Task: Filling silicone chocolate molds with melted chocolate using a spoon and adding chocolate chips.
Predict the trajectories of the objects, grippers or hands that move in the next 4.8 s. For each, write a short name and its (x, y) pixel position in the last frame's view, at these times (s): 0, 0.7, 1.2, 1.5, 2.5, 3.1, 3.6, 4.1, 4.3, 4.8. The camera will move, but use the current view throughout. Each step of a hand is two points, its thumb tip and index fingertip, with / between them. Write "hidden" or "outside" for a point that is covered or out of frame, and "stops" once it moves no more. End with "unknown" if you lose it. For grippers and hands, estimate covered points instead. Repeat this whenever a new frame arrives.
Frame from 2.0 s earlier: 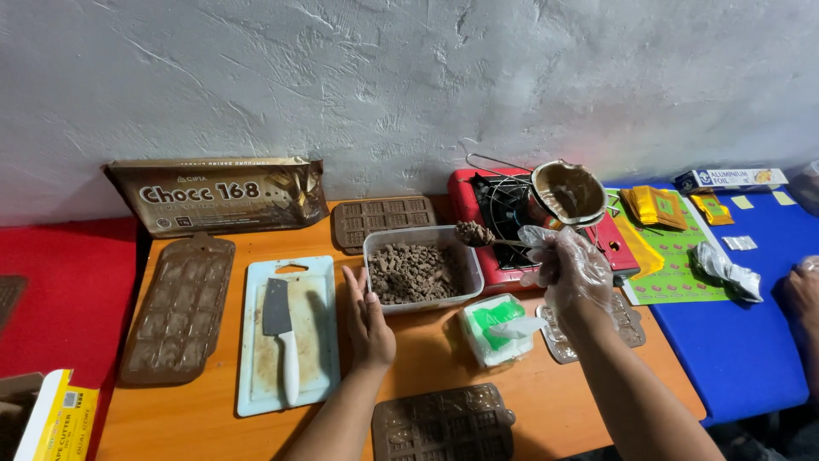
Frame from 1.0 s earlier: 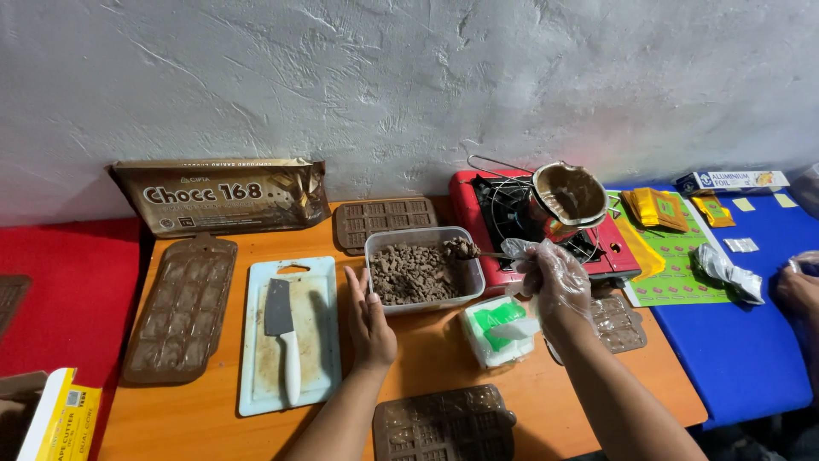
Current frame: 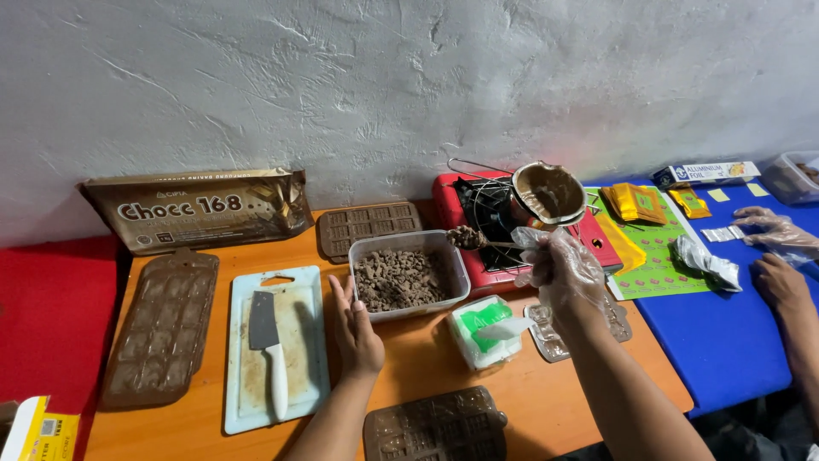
metal spoon: (489, 243) (583, 189) (566, 191) (560, 203) (529, 213) (433, 276) (433, 276) (439, 267) (443, 264) (447, 265)
right hand: (553, 238)/(542, 240) (616, 203)/(601, 188) (590, 219)/(576, 196) (588, 220)/(577, 200) (593, 227)/(575, 219) (449, 287)/(446, 280) (457, 265)/(448, 267) (488, 260)/(472, 254) (491, 257)/(479, 251) (493, 257)/(481, 252)

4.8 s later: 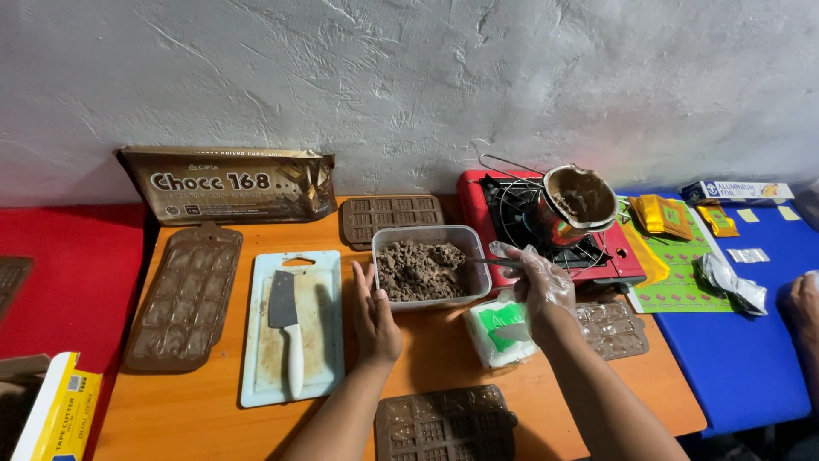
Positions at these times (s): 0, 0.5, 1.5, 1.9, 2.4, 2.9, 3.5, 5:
metal spoon: (473, 260) (483, 251) (616, 198) (619, 192) (631, 193) (641, 193) (654, 189) (649, 188)
left hand: (378, 292)/(352, 263) (379, 291)/(352, 263) (380, 297)/(347, 269) (409, 287)/(374, 245) (489, 182)/(510, 140) (506, 173)/(499, 164) stops
right hand: (522, 255)/(509, 249) (542, 248)/(529, 243) (663, 207)/(636, 215) (647, 212)/(639, 190) (664, 198)/(656, 206) (678, 200)/(665, 210) (698, 195)/(679, 202) (688, 195)/(675, 198)

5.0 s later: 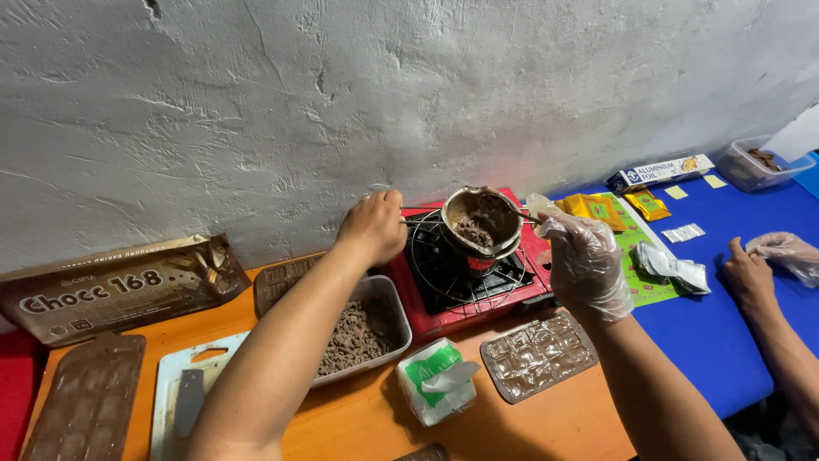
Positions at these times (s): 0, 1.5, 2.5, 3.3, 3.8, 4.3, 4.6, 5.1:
metal spoon: (521, 215) (494, 229) (483, 231) (481, 254) (502, 252) stops
left hand: (399, 223)/(391, 215) (296, 394)/(294, 382) (282, 399)/(284, 397) (276, 397)/(276, 392) (282, 396)/(276, 389) stops
right hand: (549, 221)/(538, 225) (521, 238)/(506, 224) (507, 246)/(493, 235) (497, 302)/(500, 266) (572, 315)/(581, 306) (552, 316)/(573, 314) (549, 313)/(569, 311) (547, 311)/(572, 314)

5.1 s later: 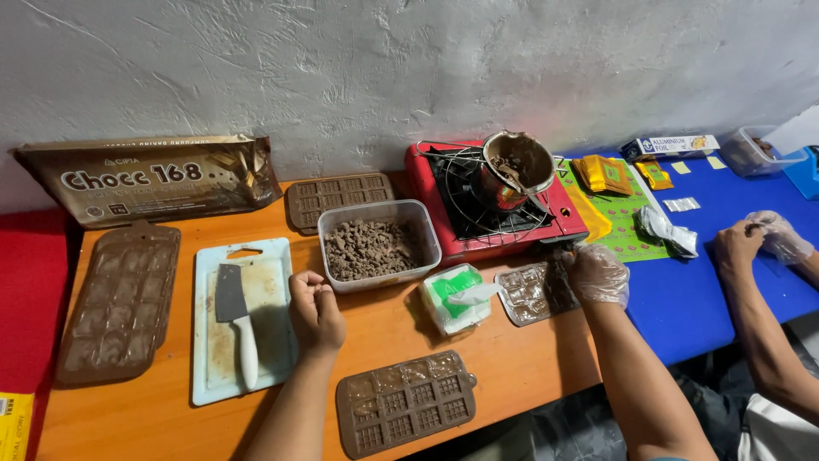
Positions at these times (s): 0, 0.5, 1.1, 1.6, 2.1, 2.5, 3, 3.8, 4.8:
metal spoon: (527, 195) (527, 195) (527, 195) (527, 171) (537, 165) (531, 163) stops
right hand: (558, 253)/(580, 258) (559, 254)/(579, 255) (545, 228)/(555, 210) (524, 188)/(528, 184) (543, 167)/(553, 175) (536, 166)/(545, 177) (545, 164)/(552, 179) (544, 168)/(550, 173) (545, 155)/(555, 174)

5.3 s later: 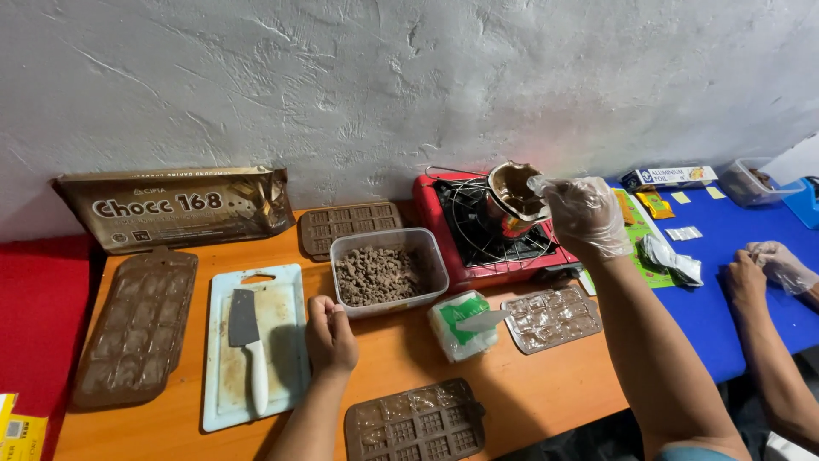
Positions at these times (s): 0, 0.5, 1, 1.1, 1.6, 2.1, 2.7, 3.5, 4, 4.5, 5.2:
right hand: (540, 189)/(551, 207) (547, 190)/(540, 202) (565, 203)/(544, 189) (564, 206)/(540, 192) (565, 197)/(556, 209) (559, 196)/(555, 212) (551, 191)/(547, 206) (567, 202)/(543, 194) (563, 197)/(552, 196) (557, 197)/(549, 205) (542, 210)/(539, 203)

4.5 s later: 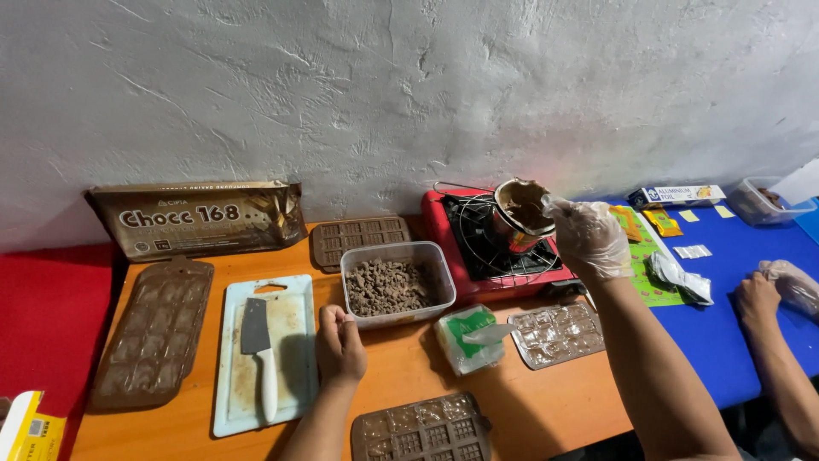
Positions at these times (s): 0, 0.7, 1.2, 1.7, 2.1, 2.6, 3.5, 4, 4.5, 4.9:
metal spoon: (540, 206) (529, 212) (530, 212) (533, 210) (547, 203) (544, 204) (542, 209) (533, 213) (525, 212) (527, 215)
right hand: (561, 213)/(554, 220) (547, 226)/(544, 218) (550, 214)/(538, 206) (562, 224)/(543, 208) (572, 210)/(556, 202) (573, 228)/(549, 213) (569, 215)/(571, 238) (556, 211)/(552, 228) (546, 218)/(539, 223) (552, 218)/(549, 225)

